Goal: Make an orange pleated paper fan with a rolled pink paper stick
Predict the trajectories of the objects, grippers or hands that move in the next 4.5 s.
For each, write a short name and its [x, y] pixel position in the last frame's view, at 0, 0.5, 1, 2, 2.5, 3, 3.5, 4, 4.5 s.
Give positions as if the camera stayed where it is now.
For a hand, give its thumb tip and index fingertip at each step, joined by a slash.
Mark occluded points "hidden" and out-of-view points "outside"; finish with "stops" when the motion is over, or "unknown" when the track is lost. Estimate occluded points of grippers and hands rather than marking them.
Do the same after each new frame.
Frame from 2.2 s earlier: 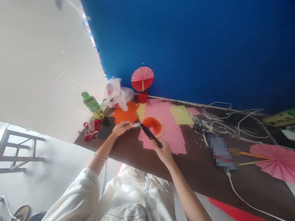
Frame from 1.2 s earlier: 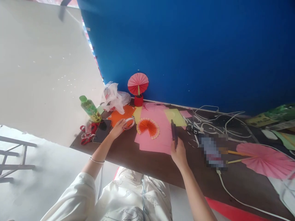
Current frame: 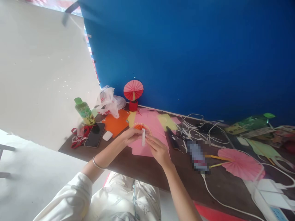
white tape roll: [143, 138] [144, 134] [147, 131] [143, 133] [143, 133] [141, 129] stops
left hand: [143, 132]/[147, 130] [144, 135]/[147, 127] [148, 142]/[150, 126] [146, 143]/[152, 135] [145, 136]/[149, 135] [143, 138]/[147, 136] [140, 137]/[142, 137] stops
right hand: [149, 144]/[144, 140] [151, 142]/[148, 140] [154, 141]/[151, 139] [149, 140]/[143, 136] [147, 140]/[141, 138] [152, 133]/[149, 133] [157, 133]/[154, 133] stops

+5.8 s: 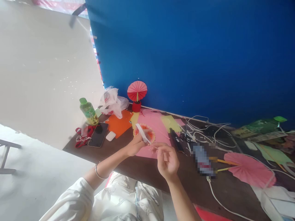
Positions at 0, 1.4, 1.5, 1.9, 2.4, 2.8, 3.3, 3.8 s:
white tape roll: [142, 133] [141, 132] [140, 132] [131, 122] [124, 124] stops
orange pleated paper fan: [146, 133] [146, 133] [146, 133] [146, 133] [146, 133] [151, 133] [157, 131] [157, 130]
white tape strip: [151, 144] [149, 145] [149, 145] [153, 148] [164, 153] [166, 155] [169, 161] [157, 151]
left hand: [149, 142]/[152, 132] [142, 129]/[153, 128] [142, 131]/[153, 128] [130, 116]/[141, 119] [126, 129]/[127, 128] [142, 135]/[143, 132] [144, 131]/[145, 130] [146, 132]/[148, 133]
right hand: [160, 151]/[159, 151] [160, 152]/[157, 154] [160, 152]/[157, 154] [165, 156]/[162, 157] [170, 155]/[169, 154] [171, 165]/[169, 159] [169, 162]/[173, 157] [158, 149]/[157, 151]

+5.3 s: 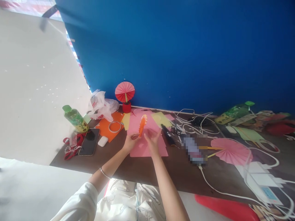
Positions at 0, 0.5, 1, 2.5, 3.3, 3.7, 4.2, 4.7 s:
orange pleated paper fan: [142, 125] [148, 136] [151, 138] [142, 124] [147, 128] stops
white tape strip: [158, 134] hidden hidden [160, 133] [144, 135] stops
left hand: [142, 138]/[141, 135] [138, 140]/[140, 139] [138, 141]/[138, 135] [135, 132]/[136, 130] [139, 134]/[140, 133] stops

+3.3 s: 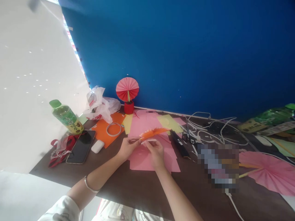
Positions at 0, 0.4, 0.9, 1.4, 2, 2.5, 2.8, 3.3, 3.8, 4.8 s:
white tape roll: [114, 130] [114, 130] [114, 130] [114, 130] [114, 130] [114, 130] [114, 130] [114, 130] [114, 130] [136, 138]
orange pleated paper fan: [153, 133] [153, 133] [152, 133] [152, 132] [152, 132] [152, 133] [153, 134] [152, 135] [147, 131] [145, 130]
white tape strip: [149, 141] [150, 141] [149, 141] [149, 140] [148, 140] [147, 140] [147, 140] [148, 140] [142, 137] hidden
left hand: [142, 141]/[143, 139] [143, 142]/[143, 140] [143, 142]/[143, 140] [144, 141]/[144, 140] [143, 142]/[142, 141] [143, 142]/[143, 142] [144, 143]/[143, 143] [144, 143]/[143, 143] [135, 140]/[138, 137] [132, 133]/[135, 132]
right hand: [146, 142]/[148, 142] [147, 140]/[148, 140] [147, 140]/[149, 140] [147, 139]/[148, 140] [150, 140]/[150, 139] [153, 139]/[153, 138] [153, 138]/[153, 138] [156, 136]/[157, 140] [161, 137]/[160, 138] [137, 147]/[135, 146]

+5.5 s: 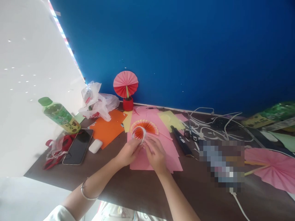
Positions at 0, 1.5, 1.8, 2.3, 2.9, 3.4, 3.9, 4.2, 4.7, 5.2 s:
white tape roll: [139, 134] [143, 141] [143, 140] [137, 135] [136, 137] [137, 139] [139, 137] [135, 134] [128, 135] [116, 127]
white tape strip: hidden hidden hidden hidden hidden hidden hidden [141, 143] [136, 142] [148, 143]
left hand: [141, 146]/[144, 147] [146, 154]/[148, 149] [144, 151]/[148, 148] [137, 147]/[144, 141] [138, 148]/[144, 144] [138, 149]/[144, 145] [139, 147]/[142, 135] [137, 144]/[140, 137] [127, 131]/[136, 133] [125, 128]/[128, 130]
right hand: [146, 144]/[144, 138] [147, 142]/[146, 136] [150, 140]/[149, 137] [148, 145]/[143, 140] [146, 145]/[143, 140] [146, 145]/[143, 141] [146, 146]/[142, 143] [146, 147]/[142, 144] [143, 150]/[138, 147] [148, 147]/[145, 142]

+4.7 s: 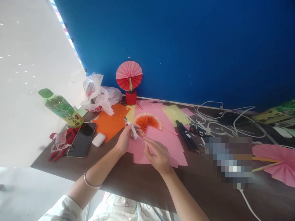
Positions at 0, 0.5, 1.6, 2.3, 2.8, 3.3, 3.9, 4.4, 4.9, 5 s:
white tape roll: [131, 129] [119, 121] [120, 125] stops
orange pleated paper fan: [148, 122] [148, 122] [148, 122] [148, 122] [155, 121] [158, 122] [153, 129] [154, 130] [148, 140] [147, 140]
white tape strip: [140, 137] [154, 137] [146, 136] [170, 129] [178, 125] [175, 126] [172, 125] [170, 123] [178, 122] [178, 119]
left hand: [131, 125]/[140, 128] [129, 122]/[132, 124] [142, 135]/[144, 134] [142, 132]/[141, 128] [156, 126]/[152, 119] [152, 122]/[153, 123] [147, 130]/[149, 130] [148, 135]/[150, 135] [151, 135]/[157, 131] [150, 136]/[155, 131]
right hand: [148, 145]/[142, 142] [154, 141]/[150, 137] [150, 142]/[148, 136] [171, 131]/[170, 129] [173, 131]/[178, 125] [172, 132]/[176, 125] [151, 143]/[163, 123] [162, 133]/[171, 124] [169, 123]/[181, 114] [172, 124]/[177, 120]

